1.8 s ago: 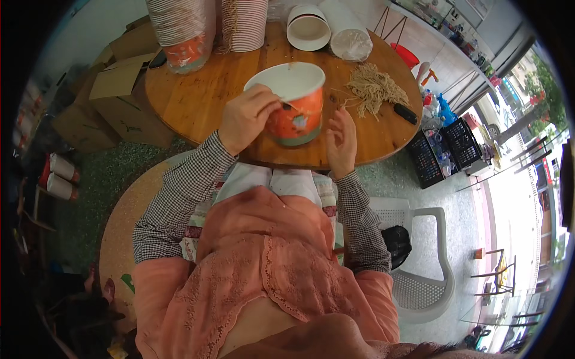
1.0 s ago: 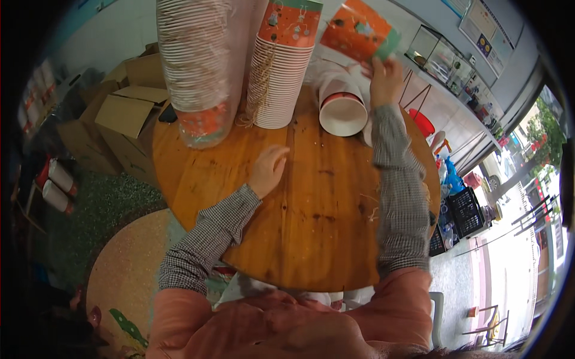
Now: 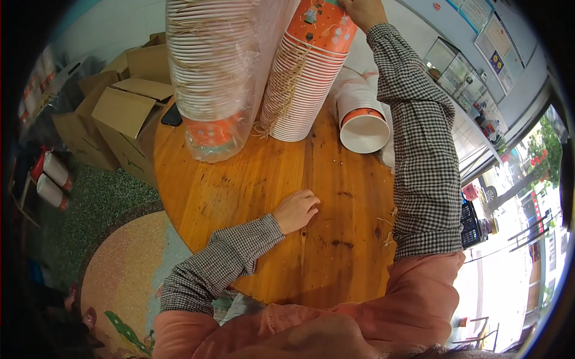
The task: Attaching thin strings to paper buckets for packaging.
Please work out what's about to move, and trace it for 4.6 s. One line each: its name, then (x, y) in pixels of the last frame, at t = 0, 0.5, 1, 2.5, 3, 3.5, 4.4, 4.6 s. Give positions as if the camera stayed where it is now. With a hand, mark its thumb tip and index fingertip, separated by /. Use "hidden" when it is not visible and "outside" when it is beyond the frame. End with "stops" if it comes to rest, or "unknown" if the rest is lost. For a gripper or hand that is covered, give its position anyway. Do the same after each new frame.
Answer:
orange paper bucket with string handle: (323, 22) (319, 35) (319, 35) (319, 35) hidden hidden hidden hidden
orange paper bucket: (364, 129) (364, 129) (364, 129) (344, 178) (338, 185) (333, 173) (342, 179) (342, 179)
thin beige string: hidden hidden hidden (385, 224) (379, 228) (372, 226) (365, 223) (367, 225)
left hand: (317, 209)/(316, 202) (310, 203)/(310, 197) (325, 199)/(326, 194) (309, 183)/(302, 182) (302, 183)/(293, 184) (305, 189)/(287, 198) (328, 220)/(324, 223) (329, 220)/(327, 223)
right hand: outside (365, 25)/(370, 13) (366, 172)/(368, 168) (395, 209)/(396, 207) (382, 226)/(383, 225) (334, 233)/(334, 231) (334, 228)/(337, 224) (338, 223)/(341, 222)

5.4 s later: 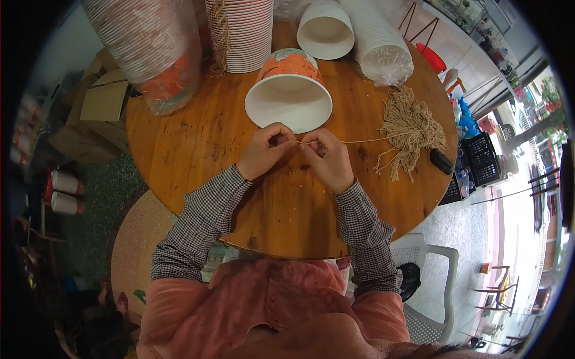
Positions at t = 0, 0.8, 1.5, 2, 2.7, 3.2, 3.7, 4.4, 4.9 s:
orange paper bucket: (288, 92) (288, 92) (309, 87) (309, 88) (306, 86) (309, 92) (299, 85) (292, 85) (296, 87)
thin beige string: (344, 142) (345, 135) (352, 139) (358, 138) (362, 142) (369, 142) (355, 139) (348, 136) (347, 133)
left hand: (294, 144)/(293, 141) (307, 127)/(305, 121) (292, 123)/(295, 106) (293, 128)/(298, 110) (290, 122)/(291, 103) (281, 130)/(286, 122) (285, 128)/(291, 118) (289, 123)/(292, 105) (289, 126)/(295, 107)
right hand: (305, 147)/(308, 144) (330, 127)/(327, 129) (318, 118)/(313, 118) (327, 118)/(321, 117) (333, 115)/(327, 114) (340, 114)/(336, 112) (317, 122)/(314, 120) (310, 124)/(310, 123) (307, 127)/(311, 125)

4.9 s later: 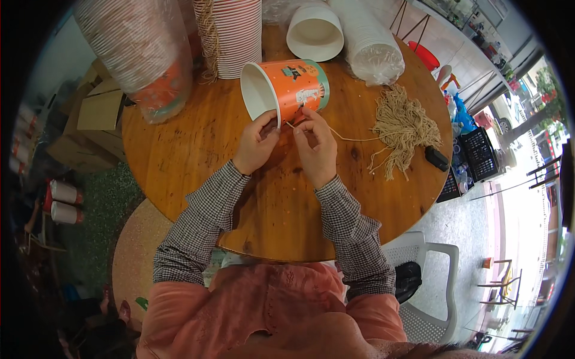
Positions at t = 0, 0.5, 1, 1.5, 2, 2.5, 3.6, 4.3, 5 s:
orange paper bucket: (285, 91) (280, 93) (270, 95) (269, 92) (269, 85) (269, 91) (269, 85) (270, 89) (276, 93)
thin beige string: (338, 135) (339, 135) (338, 135) (339, 128) (340, 133) (346, 130) (314, 126) stops
left hand: (280, 130)/(285, 111) (285, 133)/(291, 118) (287, 128)/(287, 125) (296, 137)/(295, 131) (294, 123)/(298, 118) (291, 120)/(291, 115) (291, 122)/(294, 113) (290, 126)/(296, 117) (301, 131)/(301, 131)
right hand: (298, 130)/(301, 128) (297, 131)/(300, 128) (295, 132)/(298, 128) (303, 127)/(306, 121) (305, 134)/(308, 126) (318, 131)/(320, 129) (317, 129)/(320, 124) (316, 131)/(317, 129) (322, 127)/(324, 125)

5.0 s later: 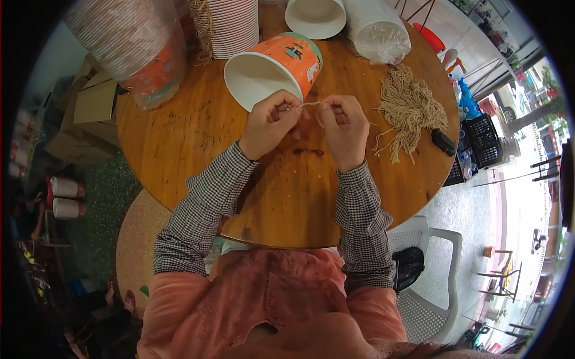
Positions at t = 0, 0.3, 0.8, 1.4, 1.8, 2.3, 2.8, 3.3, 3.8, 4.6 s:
thin beige string: (316, 104) (309, 110) (315, 118) (325, 107) (314, 116) (314, 121) (307, 112) (309, 113) (308, 114) (310, 127)
right hand: (325, 106)/(327, 104) (315, 119)/(316, 112) (321, 114)/(322, 109) (338, 107)/(339, 102) (320, 119)/(320, 110) (318, 111)/(319, 105) (311, 117)/(315, 115) (314, 116)/(317, 114) (315, 115)/(317, 109) (309, 114)/(310, 111)

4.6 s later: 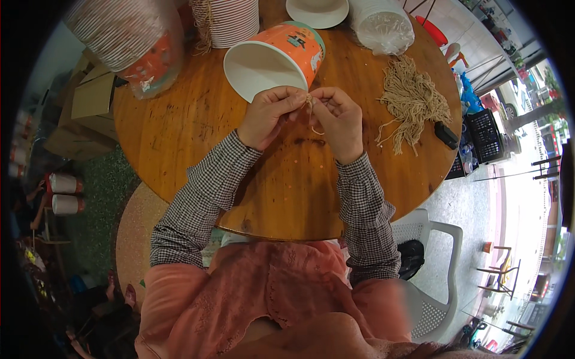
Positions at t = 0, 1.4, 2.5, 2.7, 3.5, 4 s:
left hand: (301, 95)/(308, 99) (298, 92)/(307, 95) (306, 98)/(310, 101) (309, 102)/(309, 102) stops
right hand: (311, 102)/(312, 99) (318, 104)/(321, 95) (317, 103)/(316, 93) (315, 107)/(313, 94) (325, 102)/(322, 93) (321, 103)/(319, 100)

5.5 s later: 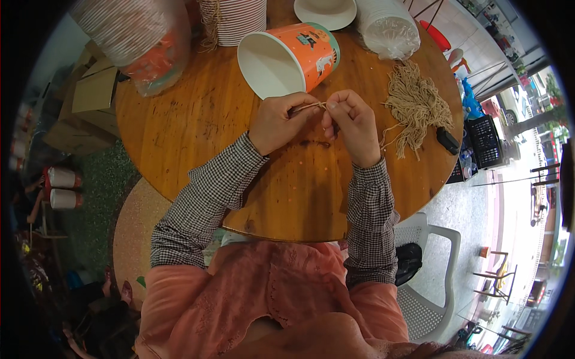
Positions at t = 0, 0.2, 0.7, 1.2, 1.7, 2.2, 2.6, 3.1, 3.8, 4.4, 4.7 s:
orange paper bucket: (287, 60) (285, 59) (287, 59) (284, 57) (293, 60) (294, 65) (323, 119) (332, 152) (341, 172) (358, 171) (385, 191)
thin beige string: (319, 106) (320, 105) (325, 111) (326, 98) (322, 106) (345, 107) (376, 166) (374, 231) (404, 220) (402, 257) (400, 275)
left hand: (315, 109)/(317, 101) (315, 109)/(315, 104) (312, 108)/(311, 106) (303, 95)/(307, 94) (317, 112)/(319, 101) (308, 108)/(311, 103) (291, 123)/(308, 120) (318, 208)/(333, 204) (320, 205)/(320, 207) (295, 212)/(303, 142) (376, 246)/(374, 194)
right hand: (332, 103)/(328, 104) (334, 100)/(331, 103) (336, 99)/(334, 103) (342, 96)/(338, 99) (332, 103)/(331, 101) (396, 98)/(403, 84) (450, 187)/(452, 172) (449, 245)/(455, 237) (488, 230)/(489, 206) (489, 238)/(476, 222) (444, 287)/(435, 283)

